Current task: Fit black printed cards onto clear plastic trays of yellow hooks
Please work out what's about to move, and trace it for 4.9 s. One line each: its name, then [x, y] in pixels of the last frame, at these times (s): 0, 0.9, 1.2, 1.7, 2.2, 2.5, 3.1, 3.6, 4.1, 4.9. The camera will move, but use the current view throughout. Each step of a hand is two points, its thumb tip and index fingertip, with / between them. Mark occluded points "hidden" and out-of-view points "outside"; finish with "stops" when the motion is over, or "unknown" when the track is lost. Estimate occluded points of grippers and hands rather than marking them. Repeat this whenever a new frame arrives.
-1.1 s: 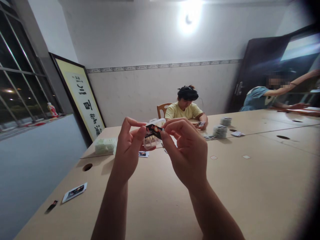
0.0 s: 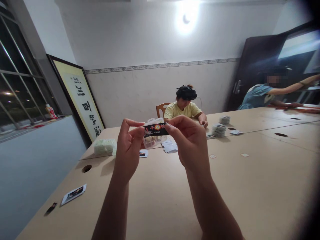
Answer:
black printed card label: [155, 129] [162, 130] [163, 130] [165, 133] [165, 136] [165, 137] [164, 138] stops
clear plastic tray of yellow hooks: [154, 138] [160, 138] [160, 138] [165, 142] [166, 145] [166, 147] [164, 147] [165, 148] stops
left hand: [147, 125]/[141, 128] [154, 126]/[146, 128] [154, 126]/[145, 128] [158, 132]/[146, 134] [156, 133]/[147, 135] [155, 134]/[147, 138] [151, 133]/[145, 137] [153, 135]/[146, 138] [155, 134]/[146, 139] [154, 137]/[147, 141]
right hand: [165, 124]/[167, 131] [171, 124]/[176, 131] [173, 124]/[177, 130] [175, 124]/[179, 133] [174, 126]/[180, 134] [174, 129]/[183, 138] [173, 129]/[182, 141] [173, 129]/[184, 141] [174, 129]/[185, 140] [171, 128]/[181, 138]

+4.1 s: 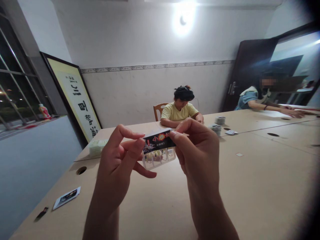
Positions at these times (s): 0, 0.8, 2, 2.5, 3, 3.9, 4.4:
black printed card label: [158, 141] [157, 141] [155, 141] [155, 141] [154, 142] [146, 134] [145, 134]
clear plastic tray of yellow hooks: [158, 151] [156, 151] [156, 151] [156, 152] [155, 152] [147, 141] [145, 139]
left hand: [148, 136]/[140, 142] [147, 139]/[140, 143] [149, 139]/[138, 139] [148, 142]/[135, 140] [148, 143]/[136, 141] [155, 147]/[130, 135] [152, 142]/[131, 135]
right hand: [168, 131]/[179, 142] [166, 129]/[175, 139] [166, 130]/[180, 144] [167, 132]/[181, 147] [162, 127]/[165, 131] [155, 133]/[162, 141] [153, 132]/[157, 137]

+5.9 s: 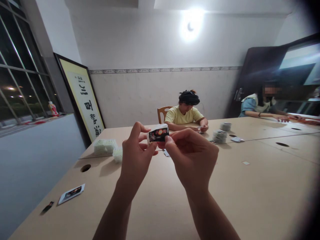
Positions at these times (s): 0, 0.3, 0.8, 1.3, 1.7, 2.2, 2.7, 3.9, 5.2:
black printed card label: [159, 135] [159, 133] [160, 133] [165, 135] [167, 137] [167, 136] [168, 138] [140, 137] [140, 138]
clear plastic tray of yellow hooks: [158, 137] [158, 137] [159, 137] [163, 141] [165, 144] [166, 143] [166, 145] [139, 146] [140, 146]
left hand: [161, 142]/[146, 135] [163, 142]/[145, 134] [171, 143]/[150, 133] [160, 131]/[151, 137] [163, 133]/[153, 140] [163, 133]/[155, 139] [161, 133]/[152, 136] [137, 138]/[129, 134] [142, 132]/[130, 135]
right hand: [165, 138]/[168, 146] [167, 135]/[176, 139] [167, 125]/[173, 128] [171, 124]/[176, 129] [173, 125]/[178, 131] [173, 124]/[178, 131] [173, 127]/[181, 135] [150, 128]/[156, 137] [147, 128]/[149, 135]

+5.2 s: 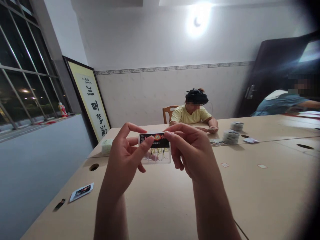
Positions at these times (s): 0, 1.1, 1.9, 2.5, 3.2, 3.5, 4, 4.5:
black printed card label: [155, 141] [155, 136] [154, 136] [160, 140] [158, 154] [157, 151] [157, 153] [195, 133]
clear plastic tray of yellow hooks: [155, 149] [157, 145] [156, 144] [160, 148] [153, 159] [153, 157] [151, 157] [193, 133]
left hand: [159, 135]/[144, 137] [159, 146]/[146, 133] [159, 141]/[146, 133] [155, 145]/[153, 135] [156, 147]/[153, 135] [155, 145]/[151, 134] [155, 141]/[148, 133] [151, 132]/[141, 127]
right hand: [163, 130]/[164, 138] [160, 143]/[161, 128] [153, 142]/[158, 134] [170, 141]/[163, 133] [162, 168]/[150, 145] [162, 171]/[152, 142] [161, 167]/[153, 143] [195, 134]/[198, 132]

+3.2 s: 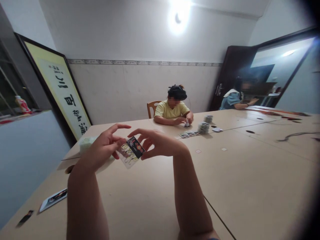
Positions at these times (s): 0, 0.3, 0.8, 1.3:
black printed card label: [135, 147] [135, 144] [135, 145] [174, 125]
clear plastic tray of yellow hooks: [130, 152] [130, 150] [129, 150] [172, 126]
left hand: [133, 139]/[131, 128] [131, 138]/[129, 128] [131, 134]/[126, 127] [126, 124]/[119, 121]
right hand: [139, 159]/[128, 139] [139, 161]/[129, 135] [138, 158]/[130, 137] [174, 126]/[176, 125]

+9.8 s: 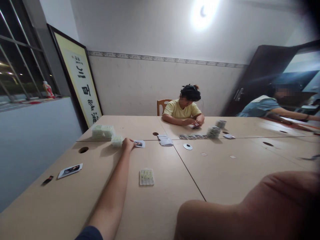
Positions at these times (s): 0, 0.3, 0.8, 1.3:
black printed card on white backing: [138, 143] [136, 141] [137, 127] [133, 121]
left hand: [136, 142]/[133, 140] [134, 140]/[131, 138] [133, 125]/[132, 124] [132, 120]/[121, 120]

